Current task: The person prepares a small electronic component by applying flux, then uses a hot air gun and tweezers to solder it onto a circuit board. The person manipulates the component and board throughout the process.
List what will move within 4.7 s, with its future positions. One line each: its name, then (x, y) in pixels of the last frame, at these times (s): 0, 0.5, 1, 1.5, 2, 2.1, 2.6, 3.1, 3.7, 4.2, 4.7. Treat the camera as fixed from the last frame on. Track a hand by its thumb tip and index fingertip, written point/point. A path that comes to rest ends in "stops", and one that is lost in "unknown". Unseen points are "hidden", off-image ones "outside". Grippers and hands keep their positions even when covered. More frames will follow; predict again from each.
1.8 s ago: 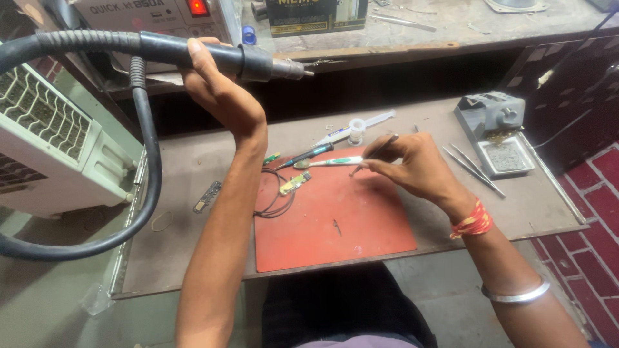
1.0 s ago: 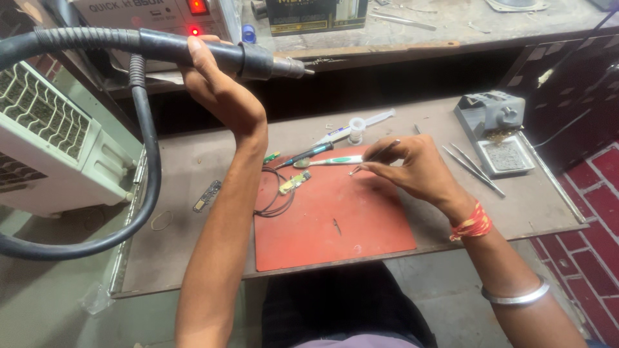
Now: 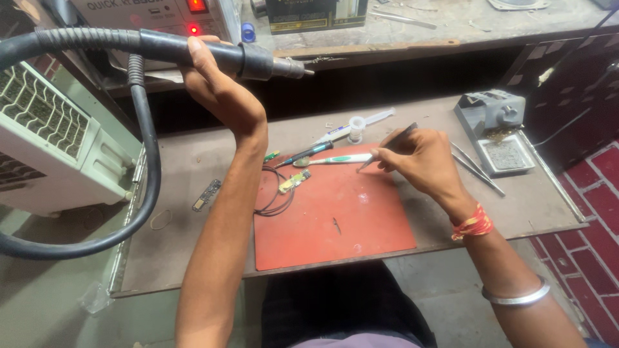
metal tweezers: (388, 147) (387, 147) (374, 143) (371, 144) stops
left hand: (188, 45)/(221, 49) (189, 46)/(222, 47) (184, 47)/(215, 47) (180, 48)/(214, 46) (179, 48)/(214, 47) (180, 48)/(215, 48) (180, 49)/(211, 46) (178, 49)/(212, 47) (194, 48)/(226, 45) stops
right hand: (376, 149)/(378, 150) (382, 155)/(380, 148) (370, 155)/(369, 146) (367, 153)/(367, 146) stops

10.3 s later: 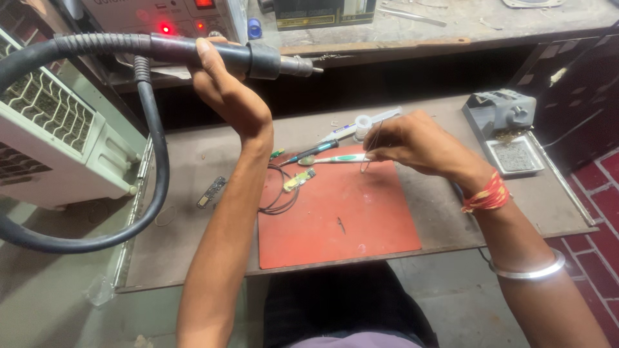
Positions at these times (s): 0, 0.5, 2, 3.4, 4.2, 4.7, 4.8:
black hot air gun: (234, 57) (234, 60) (241, 29) (258, 5) (268, 3) outside outside
metal tweezers: (374, 143) (374, 145) (376, 33) (368, 4) (363, 4) stops
tiny metal electronic component: (363, 172) (363, 173) (350, 81) (345, 57) (339, 54) stops
left hand: (197, 47)/(233, 48) (196, 47)/(231, 50) (220, 18)/(239, 18) outside outside outside outside
right hand: (372, 156)/(367, 147) (371, 157)/(367, 147) (367, 48)/(366, 41) (362, 23)/(361, 16) (355, 19)/(354, 10) stops

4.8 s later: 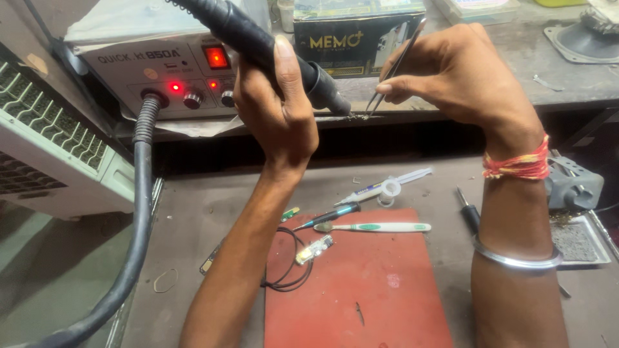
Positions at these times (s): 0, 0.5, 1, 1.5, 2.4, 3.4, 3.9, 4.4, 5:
black hot air gun: (279, 59) (282, 60) (291, 59) (298, 60) (310, 57) (315, 51) (314, 47) (310, 37) (305, 27)
left hand: (280, 46)/(290, 52) (282, 45)/(293, 57) (290, 45)/(294, 44) (298, 48)/(299, 45) (308, 39)/(307, 40) (314, 18)/(308, 37) (314, 17)/(306, 26) (314, 15)/(305, 2) (317, 11)/(308, 2)

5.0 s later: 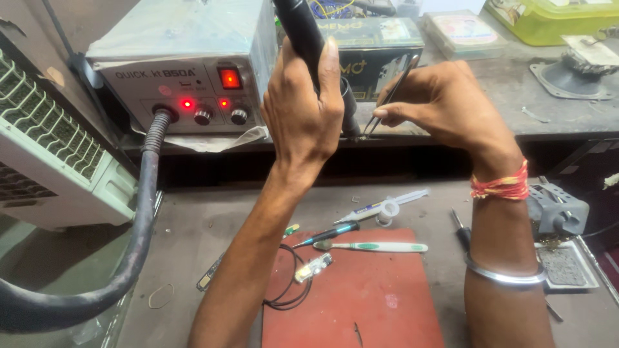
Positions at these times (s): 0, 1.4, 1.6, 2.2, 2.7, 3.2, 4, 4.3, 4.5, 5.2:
left hand: (330, 48)/(320, 38) (326, 49)/(317, 39) (329, 49)/(321, 45) (331, 52)/(319, 38) (330, 49)/(321, 36) (331, 50)/(323, 43) (323, 47)/(311, 30) (322, 48)/(312, 34) (323, 49)/(316, 40) (327, 52)/(319, 42)

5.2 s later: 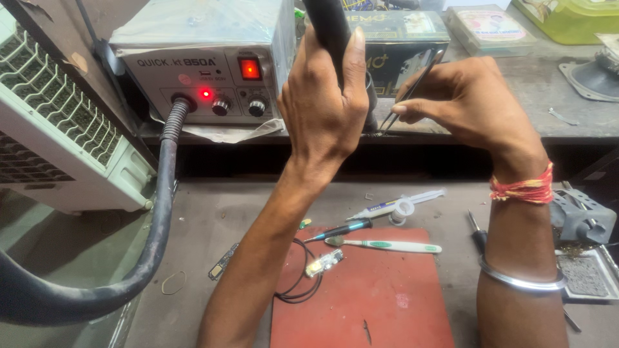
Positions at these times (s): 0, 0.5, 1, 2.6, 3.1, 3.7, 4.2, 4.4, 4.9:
black hot air gun: (341, 52) (333, 45) (341, 49) (350, 55) (335, 46) stops
left hand: (357, 40)/(349, 30) (346, 32)/(331, 11) (355, 35)/(345, 21) (366, 45)/(354, 41) (345, 36)/(331, 14) (341, 33)/(329, 21) stops

